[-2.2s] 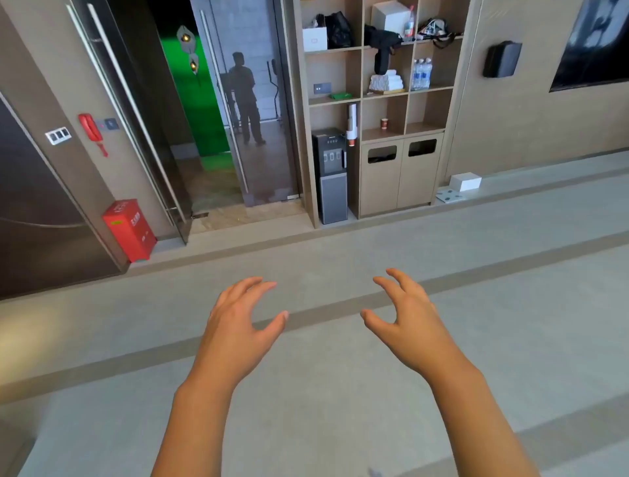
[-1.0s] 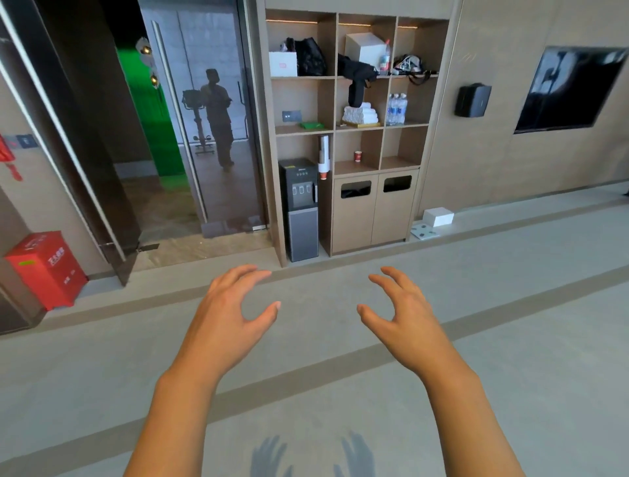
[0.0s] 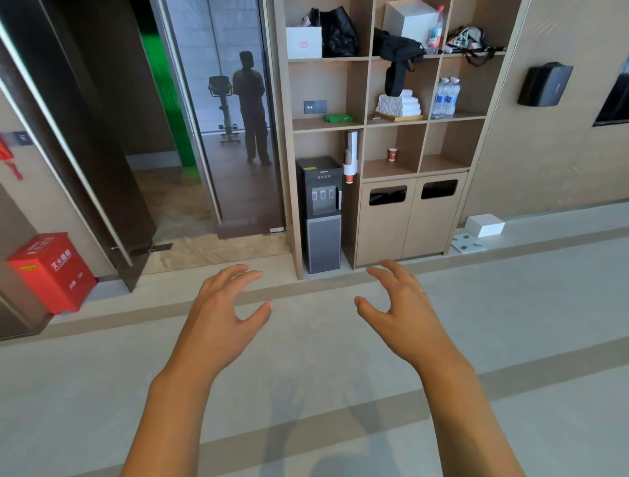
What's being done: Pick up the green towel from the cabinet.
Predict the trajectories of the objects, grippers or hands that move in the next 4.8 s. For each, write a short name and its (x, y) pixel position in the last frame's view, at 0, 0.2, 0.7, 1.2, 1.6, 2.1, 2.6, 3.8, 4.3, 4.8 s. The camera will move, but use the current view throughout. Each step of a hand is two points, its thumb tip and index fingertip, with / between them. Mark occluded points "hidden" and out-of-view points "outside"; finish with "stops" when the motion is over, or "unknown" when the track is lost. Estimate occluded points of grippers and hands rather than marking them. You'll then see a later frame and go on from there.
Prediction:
left hand: (268, 302)/(262, 272) (306, 271)/(298, 247) (351, 237)/(346, 220) (349, 191)/(346, 180) (349, 175)/(345, 166) (361, 156)/(356, 150) (366, 149)/(361, 144) (333, 127)/(330, 123) (336, 122)/(333, 118) (330, 124)/(327, 121)
right hand: (356, 295)/(368, 264) (376, 270)/(384, 245) (402, 245)/(409, 230) (387, 195)/(392, 185) (380, 178)/(385, 169) (387, 157)/(388, 150) (386, 150)/(385, 145) (344, 125)/(344, 121) (341, 121)/(340, 116) (332, 120)/(332, 117)

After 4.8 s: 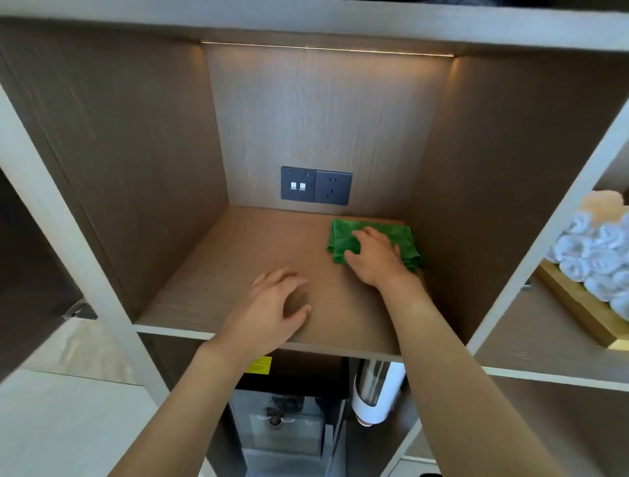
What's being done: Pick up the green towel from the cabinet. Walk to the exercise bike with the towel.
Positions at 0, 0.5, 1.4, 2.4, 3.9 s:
green towel: (374, 243) (343, 283) (323, 332) outside hidden
left hand: (308, 303)/(307, 276) (310, 292)/(313, 268) (292, 365)/(290, 337) outside unknown
right hand: (345, 252)/(353, 232) (327, 291)/(321, 277) (309, 352)/(308, 316) (142, 471)/(137, 433) unknown

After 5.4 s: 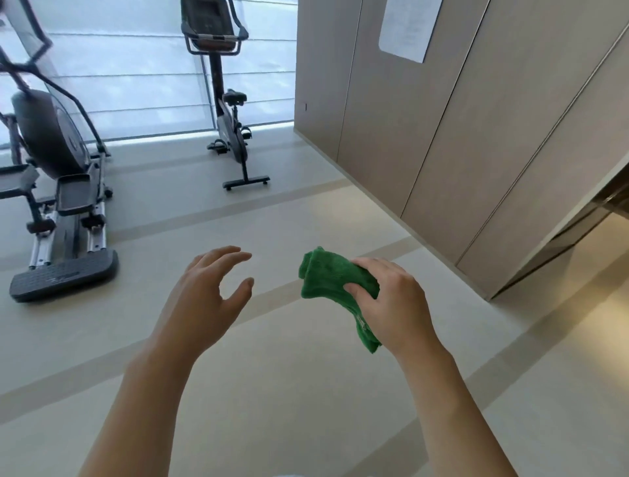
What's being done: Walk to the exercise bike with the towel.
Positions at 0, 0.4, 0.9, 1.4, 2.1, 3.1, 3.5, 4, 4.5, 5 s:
green towel: (339, 282) (288, 229) (297, 156) (306, 137) (270, 100) (265, 76) (265, 76) (242, 64) (230, 61) (233, 57)
left hand: (249, 281)/(250, 257) (211, 237)/(209, 219) (245, 163)/(241, 152) (259, 137)/(256, 129) (228, 99)/(228, 95) (236, 73)/(236, 70) (239, 74)/(239, 72) (221, 59)/(222, 56) (224, 62)/(223, 56) (226, 58)/(226, 53)
right hand: (351, 286)/(351, 265) (297, 230)/(295, 214) (304, 157)/(302, 145) (312, 138)/(311, 128) (275, 101)/(275, 93) (268, 77)/(268, 72) (269, 77)/(269, 72) (246, 63)/(245, 58) (235, 61)/(233, 58) (235, 56)/(234, 53)

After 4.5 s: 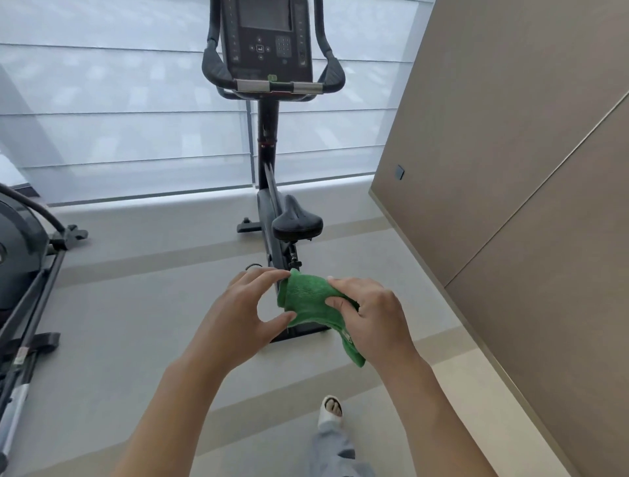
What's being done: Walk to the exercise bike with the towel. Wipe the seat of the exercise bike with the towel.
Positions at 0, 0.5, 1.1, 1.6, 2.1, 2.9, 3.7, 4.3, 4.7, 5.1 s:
green towel: (317, 302) (318, 213) (307, 174) (286, 175) (287, 180) (289, 170) (295, 210) (293, 222) (296, 217) (291, 206)
left hand: (293, 315)/(290, 273) (297, 216)/(298, 198) (296, 168)/(296, 163) (276, 176)/(272, 169) (284, 191)/(275, 185) (274, 177)/(267, 173) (269, 211)/(275, 205) (262, 220)/(268, 219) (263, 216)/(269, 216) (265, 210)/(273, 209)
right hand: (334, 299)/(330, 278) (326, 210)/(322, 196) (312, 182)/(310, 169) (300, 175)/(296, 169) (302, 179)/(300, 184) (311, 168)/(303, 166) (280, 215)/(290, 203) (281, 205)/(285, 193) (292, 211)/(298, 201) (302, 198)/(300, 196)

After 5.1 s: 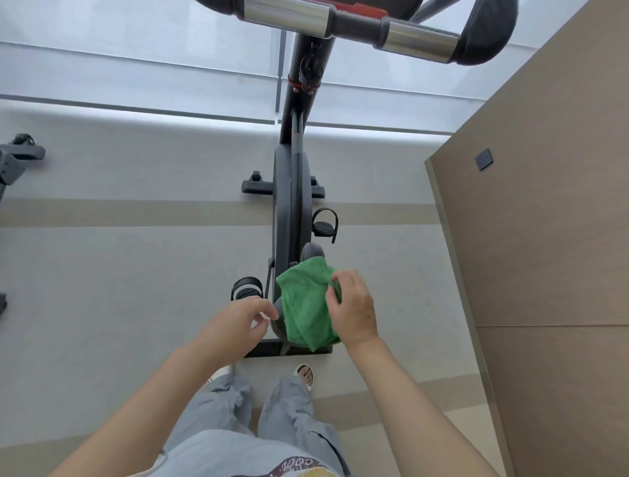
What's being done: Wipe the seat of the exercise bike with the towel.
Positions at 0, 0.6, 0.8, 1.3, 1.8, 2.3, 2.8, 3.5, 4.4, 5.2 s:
green towel: (313, 302) (318, 298) (324, 324) (309, 263) (325, 320) (314, 269) (318, 316) (314, 325) (317, 319) (330, 309)
left hand: (260, 319)/(276, 319) (255, 324)/(271, 324) (267, 318)/(280, 308) (276, 334)/(282, 302) (268, 335)/(281, 302) (266, 335)/(282, 302) (260, 330)/(272, 298) (259, 315)/(270, 294) (268, 323)/(281, 308) (274, 334)/(294, 306)
right hand: (335, 289)/(334, 284) (306, 294)/(313, 286) (317, 330)/(323, 325) (307, 248)/(312, 236) (324, 321)/(329, 314) (313, 256)/(317, 249) (310, 317)/(315, 310) (304, 329)/(308, 317) (317, 327)/(310, 307) (322, 326)/(326, 299)

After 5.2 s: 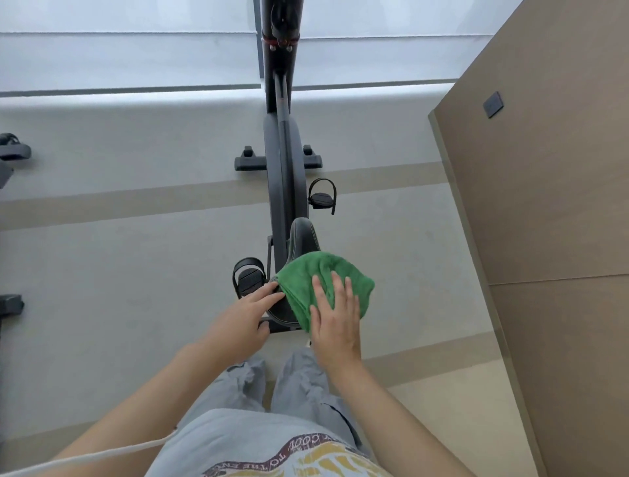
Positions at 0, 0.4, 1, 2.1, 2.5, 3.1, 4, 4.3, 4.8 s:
green towel: (323, 286) (319, 263) (314, 279) (300, 238) (312, 264) (295, 267) (322, 264) (330, 283) (317, 258)
left hand: (265, 317)/(284, 287) (263, 318)/(284, 290) (248, 325)/(266, 304) (255, 323)/(272, 296) (254, 331)/(272, 295) (227, 315)/(239, 290) (271, 326)/(284, 294) (269, 332)/(284, 293) (274, 332)/(285, 295)
right hand: (316, 305)/(319, 276) (322, 252)/(326, 241) (298, 284)/(301, 258) (293, 233)/(291, 215) (305, 269)/(297, 251) (258, 299)/(265, 289) (329, 247)/(324, 257) (314, 300)/(326, 273) (326, 245)/(325, 253)

